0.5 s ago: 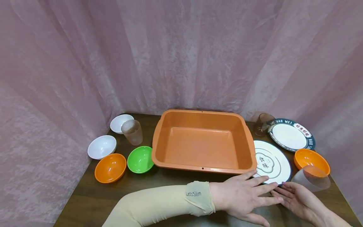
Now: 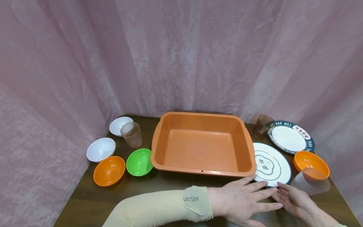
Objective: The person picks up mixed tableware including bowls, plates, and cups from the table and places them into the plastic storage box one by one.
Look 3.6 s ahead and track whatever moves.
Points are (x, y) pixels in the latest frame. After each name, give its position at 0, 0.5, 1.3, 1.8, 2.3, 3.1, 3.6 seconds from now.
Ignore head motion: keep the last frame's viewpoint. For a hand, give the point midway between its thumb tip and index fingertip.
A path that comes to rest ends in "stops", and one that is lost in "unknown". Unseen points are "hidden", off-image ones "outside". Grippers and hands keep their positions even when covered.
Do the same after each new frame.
white plate with flower emblem: (266, 165) (266, 165) (269, 165) (270, 163) (274, 161) (290, 153) (305, 144)
right hand: (275, 183) (275, 182) (284, 176) (287, 171) (289, 164) (305, 155) (326, 151)

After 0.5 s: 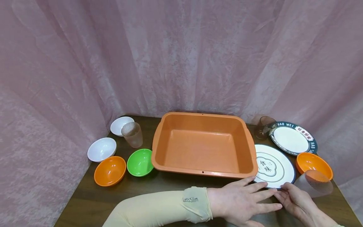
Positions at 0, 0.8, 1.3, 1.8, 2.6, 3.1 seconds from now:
white plate with flower emblem: (268, 166) (269, 166) (271, 164) (274, 162) (291, 154) (306, 145)
right hand: (277, 184) (286, 178) (289, 173) (291, 166) (308, 157) (329, 152)

